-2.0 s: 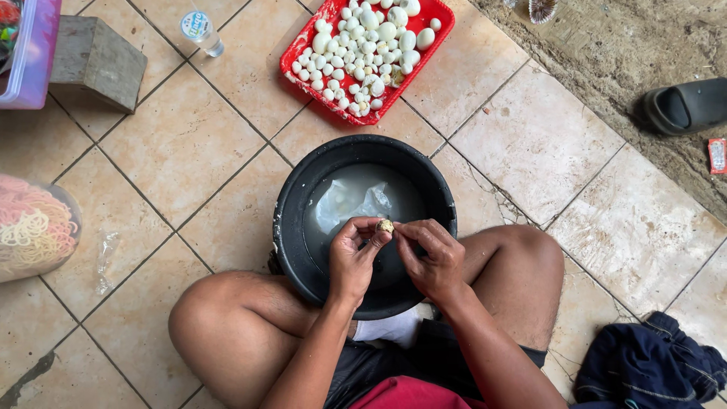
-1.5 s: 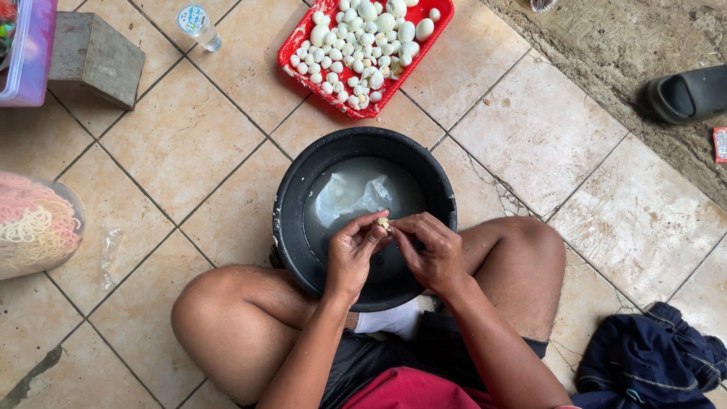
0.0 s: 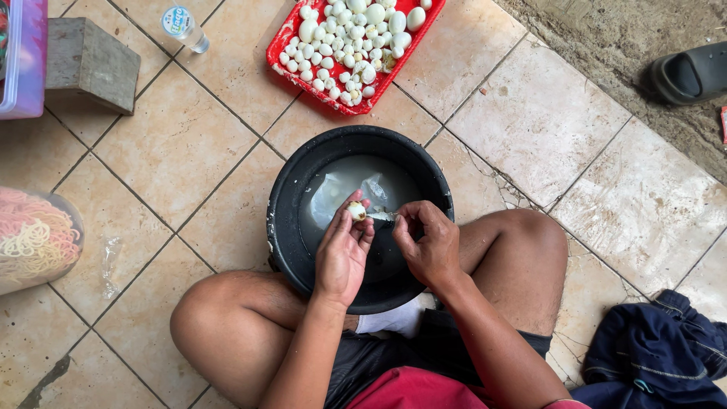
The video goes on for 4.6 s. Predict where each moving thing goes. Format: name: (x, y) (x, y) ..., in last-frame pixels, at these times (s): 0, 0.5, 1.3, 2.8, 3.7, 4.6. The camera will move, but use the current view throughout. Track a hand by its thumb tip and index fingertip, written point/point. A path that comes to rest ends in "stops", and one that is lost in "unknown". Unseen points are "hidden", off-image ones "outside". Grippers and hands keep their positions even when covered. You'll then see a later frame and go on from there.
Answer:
small speckled quail egg: (357, 211) (371, 225) (371, 222) (380, 229) (371, 230) (366, 237)
left hand: (342, 213)/(356, 194) (373, 226)/(379, 209) (367, 230)/(370, 210) (374, 239)/(383, 216) (370, 236)/(371, 222) (374, 249)/(366, 218)
right hand: (399, 216)/(403, 215) (381, 231)/(383, 217) (385, 228)/(385, 216) (389, 226)/(394, 222) (385, 233)/(386, 221) (381, 237)/(383, 228)

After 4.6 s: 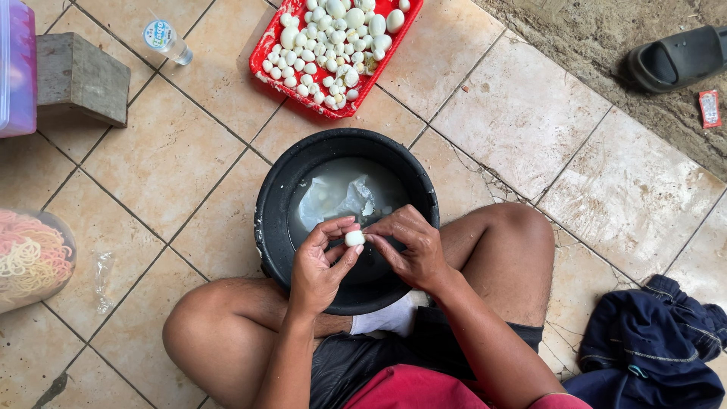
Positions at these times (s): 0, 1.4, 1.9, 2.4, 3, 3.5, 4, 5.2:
left hand: (362, 250)/(354, 219) (335, 223)/(345, 217) (330, 139)/(326, 119) (350, 262)/(352, 254) (330, 255)/(332, 240) (356, 259)/(357, 259) (348, 256)/(349, 250) (361, 224)/(363, 211)
right hand: (368, 238)/(370, 228) (367, 228)/(364, 188) (364, 233)/(363, 205) (380, 261)/(387, 256) (360, 250)/(356, 249) (391, 235)/(389, 228) (360, 251)/(358, 233) (367, 259)/(357, 250)

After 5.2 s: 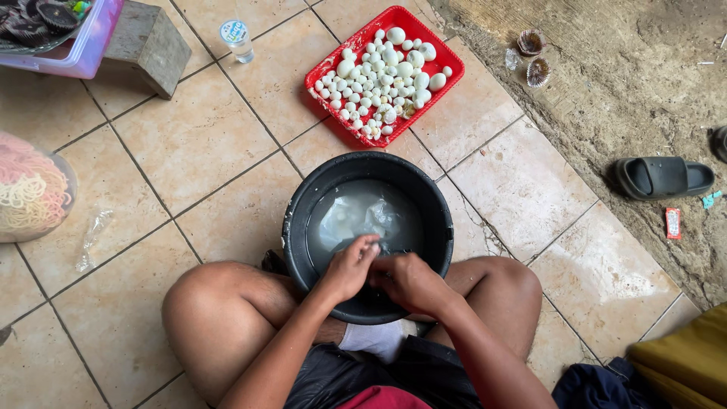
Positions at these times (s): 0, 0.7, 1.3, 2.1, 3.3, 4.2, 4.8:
small speckled quail egg: hidden (370, 245) (375, 257) (377, 253) (379, 261) (373, 251) (368, 254)
left hand: (373, 247)/(375, 236) (376, 252)/(375, 228) (378, 261)/(379, 239) (377, 257)/(380, 246) (378, 261)/(386, 247) (374, 249)/(380, 228) (375, 261)/(372, 241)
right hand: (375, 280)/(366, 269) (376, 262)/(373, 233) (375, 265)/(376, 245) (386, 259)/(391, 254) (393, 248)/(398, 245) (387, 259)/(388, 257) (380, 257)/(381, 246)

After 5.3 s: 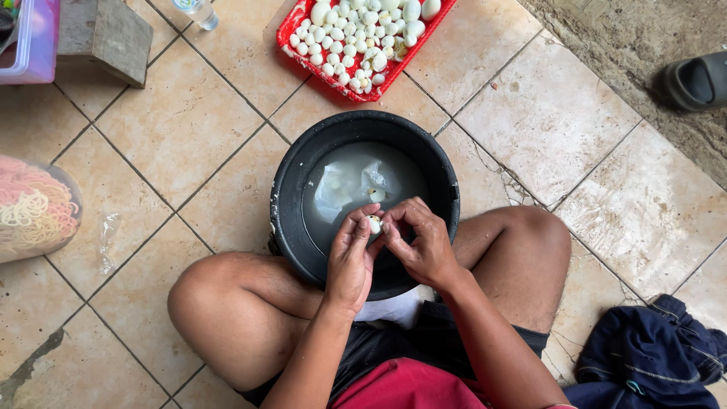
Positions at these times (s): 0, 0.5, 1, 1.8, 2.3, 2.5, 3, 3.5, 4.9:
small speckled quail egg: (374, 225) (380, 228) (361, 219) (368, 223) (373, 227) (382, 229) (387, 236) hidden hidden
left hand: (364, 220)/(375, 210) (373, 223)/(382, 206) (357, 223)/(359, 201) (364, 223)/(365, 193) (375, 224)/(390, 206) (384, 226)/(398, 204) (387, 235)/(397, 207) (385, 269)/(384, 265) (372, 244)/(370, 231)
right hand: (385, 225)/(388, 221) (395, 219)/(397, 219) (378, 226)/(381, 213) (399, 210)/(398, 212) (388, 230)/(387, 216) (396, 225)/(397, 215) (406, 229)/(406, 223) (392, 244)/(392, 228) (388, 225)/(391, 223)

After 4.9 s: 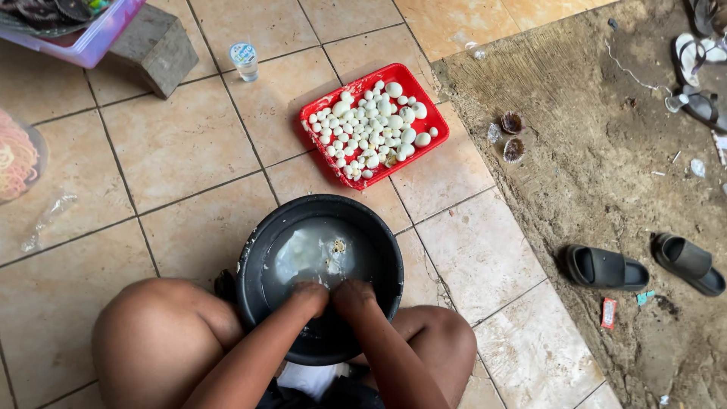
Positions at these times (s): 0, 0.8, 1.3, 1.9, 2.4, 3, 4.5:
left hand: (316, 310)/(318, 297) (287, 321)/(285, 316) (303, 309)/(300, 305) (304, 313)/(306, 304) (308, 325)/(308, 329) (346, 288)/(349, 289) (342, 304)/(352, 298)
right hand: (337, 298)/(340, 297) (308, 333)/(296, 306) (322, 302)/(337, 290) (322, 303)/(322, 289) (322, 340)/(319, 332) (339, 301)/(341, 278) (354, 301)/(358, 302)

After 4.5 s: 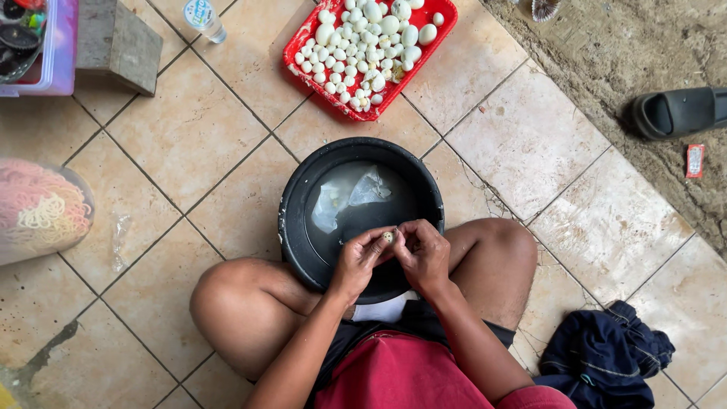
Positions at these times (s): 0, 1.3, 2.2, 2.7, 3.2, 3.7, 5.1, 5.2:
small speckled quail egg: (387, 237) (388, 227) (380, 228) (373, 228) (376, 230) (371, 224) (369, 231) (368, 230)
left hand: (385, 238)/(394, 229) (385, 235)/(391, 223) (374, 231)/(382, 223) (369, 230)/(379, 219) (377, 231)/(387, 218) (371, 228)/(373, 217) (366, 231)/(373, 216) (364, 231)/(370, 215)
right hand: (396, 232)/(401, 232) (395, 223)/(395, 224) (393, 222)/(393, 224) (385, 233)/(387, 226) (391, 224)/(388, 226) (382, 230)/(385, 222) (393, 221)/(395, 219) (390, 226)/(394, 219)

